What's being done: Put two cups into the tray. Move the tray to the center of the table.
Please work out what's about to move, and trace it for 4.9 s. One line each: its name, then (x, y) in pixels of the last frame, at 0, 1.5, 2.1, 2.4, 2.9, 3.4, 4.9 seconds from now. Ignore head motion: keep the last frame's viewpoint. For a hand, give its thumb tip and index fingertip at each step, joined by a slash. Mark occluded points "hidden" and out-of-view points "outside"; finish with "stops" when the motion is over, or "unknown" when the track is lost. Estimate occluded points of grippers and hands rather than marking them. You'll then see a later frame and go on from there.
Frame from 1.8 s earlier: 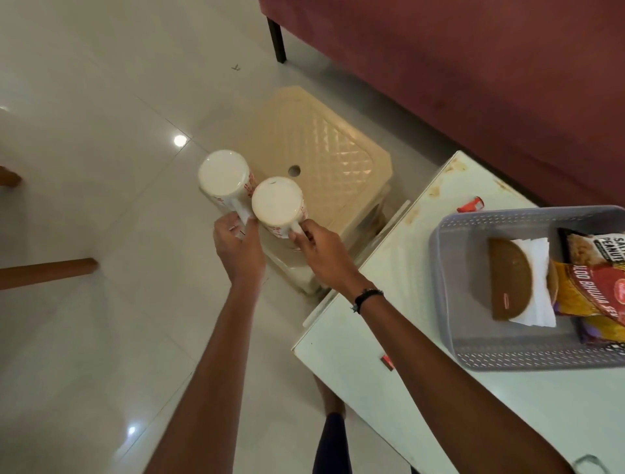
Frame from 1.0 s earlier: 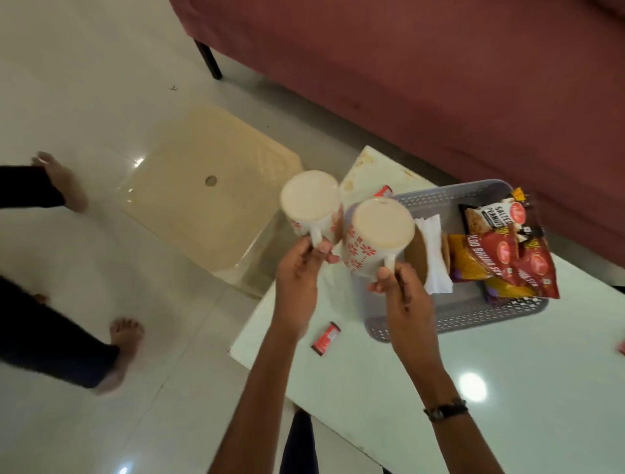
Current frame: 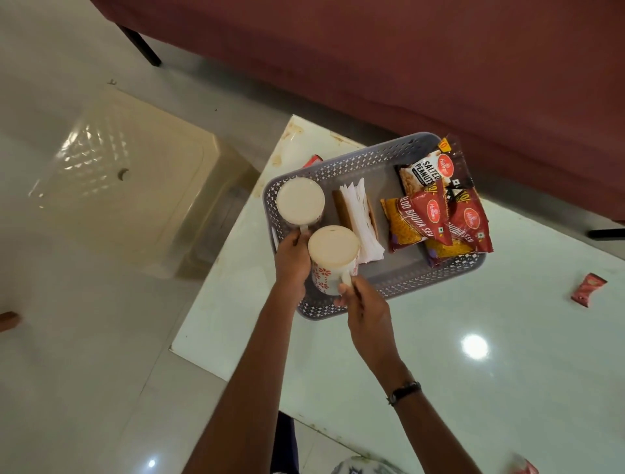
white mug with red flowers: (301, 204) (299, 202) (369, 229) (424, 272) (426, 268) (436, 278) (439, 283)
white mug with red flowers: (334, 258) (325, 261) (369, 300) (410, 340) (409, 333) (418, 343) (420, 348)
grey perforated plastic tray: (373, 226) (369, 229) (429, 289) (472, 344) (470, 338) (481, 349) (485, 356)
left hand: (308, 226)/(317, 227) (283, 247)/(291, 244) (329, 258)/(343, 264) (375, 287)/(391, 300) (377, 283)/(389, 286) (384, 287)/(401, 300) outside
right hand: (343, 287)/(340, 284) (469, 173)/(463, 187) (553, 291)/(549, 292) (598, 370)/(586, 374) (586, 376)/(567, 364) (592, 385)/(582, 376) outside

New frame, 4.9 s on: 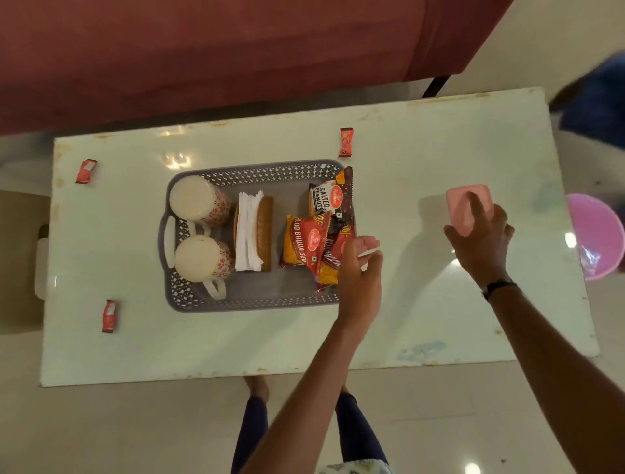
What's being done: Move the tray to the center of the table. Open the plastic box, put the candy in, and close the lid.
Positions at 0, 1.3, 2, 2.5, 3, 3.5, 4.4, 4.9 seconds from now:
clear plastic box: (457, 215) (410, 257) (413, 223) (410, 211) stops
pink plastic lid: (470, 207) (438, 249) (490, 218) (467, 206) stops
red wrapped candy: (346, 142) (346, 142) (346, 142) (346, 142) (346, 142) (371, 179) (407, 320) (437, 282)
red wrapped candy: (365, 315) (365, 315) (365, 315) (365, 315) (365, 315) (365, 315) (385, 298) (423, 220)
left hand: (378, 252)/(377, 241) (406, 238)/(408, 243) (422, 212)/(420, 212) (418, 211)/(394, 199) (381, 170)/(361, 148) (368, 211)/(376, 198) (390, 299)/(393, 291) (430, 229)/(422, 206)
right hand: (447, 229)/(473, 198) (442, 252)/(428, 227) (512, 215)/(484, 213) (506, 200)/(500, 206) (364, 159)/(345, 134) (383, 185)/(373, 182) (400, 315)/(397, 310) (432, 272)/(430, 268)

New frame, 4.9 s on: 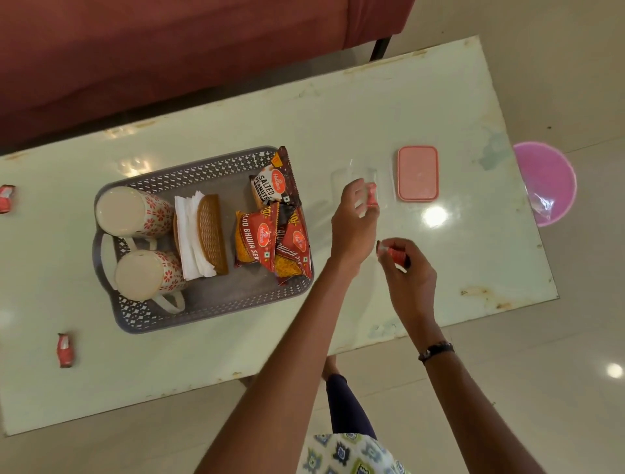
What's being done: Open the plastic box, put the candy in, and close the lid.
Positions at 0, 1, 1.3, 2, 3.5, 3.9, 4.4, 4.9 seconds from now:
red wrapped candy: (6, 198) (6, 198) (6, 198) (6, 198) (202, 262) (378, 204) (404, 190) (369, 177)
red wrapped candy: (64, 350) (64, 350) (64, 350) (44, 329) (155, 283) (344, 208) (362, 175) (362, 175)
red wrapped candy: (395, 255) (373, 171) stops
left hand: (376, 204)/(366, 182) (149, 250)/(145, 235) (52, 331)/(51, 314) (36, 336)/(37, 332) (134, 278)/(140, 292) (347, 211)/(354, 216) (364, 185)/(356, 177) (349, 200)/(344, 189)
right hand: (385, 248)/(383, 244) (171, 232)/(167, 210) (56, 269)/(50, 254) (14, 266)/outside (185, 271)/(178, 254) (376, 208)/(372, 192) (401, 185)/(399, 174) (410, 183)/(432, 158)

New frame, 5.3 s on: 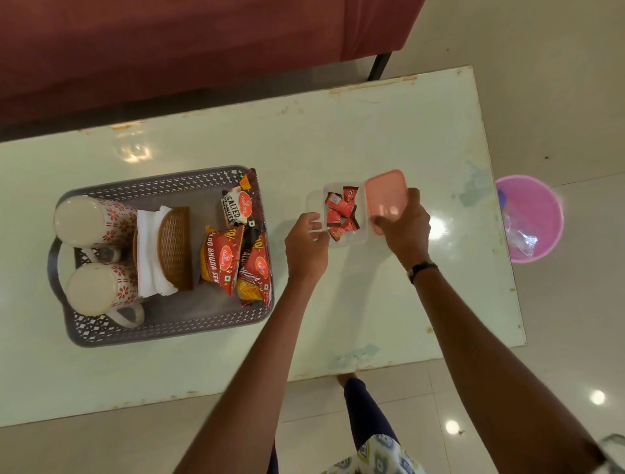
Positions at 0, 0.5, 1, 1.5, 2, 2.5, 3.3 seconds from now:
clear plastic box: (340, 213) (340, 212) (339, 213) (339, 211) (319, 232) (286, 239) (244, 290)
pink plastic lid: (387, 199) (363, 205) (347, 206) (347, 204) (324, 228) (291, 234) (250, 285)
left hand: (327, 230)/(320, 216) (333, 229)/(323, 211) (326, 230)/(326, 215) (331, 221)/(331, 214) (301, 247)/(297, 223) (307, 277)/(291, 248) (178, 348)/(181, 315)
right hand: (376, 216)/(403, 197) (344, 217)/(364, 191) (334, 221)/(349, 196) (332, 230)/(350, 196) (347, 239)/(348, 227) (314, 243)/(317, 230) (283, 303)/(273, 282)

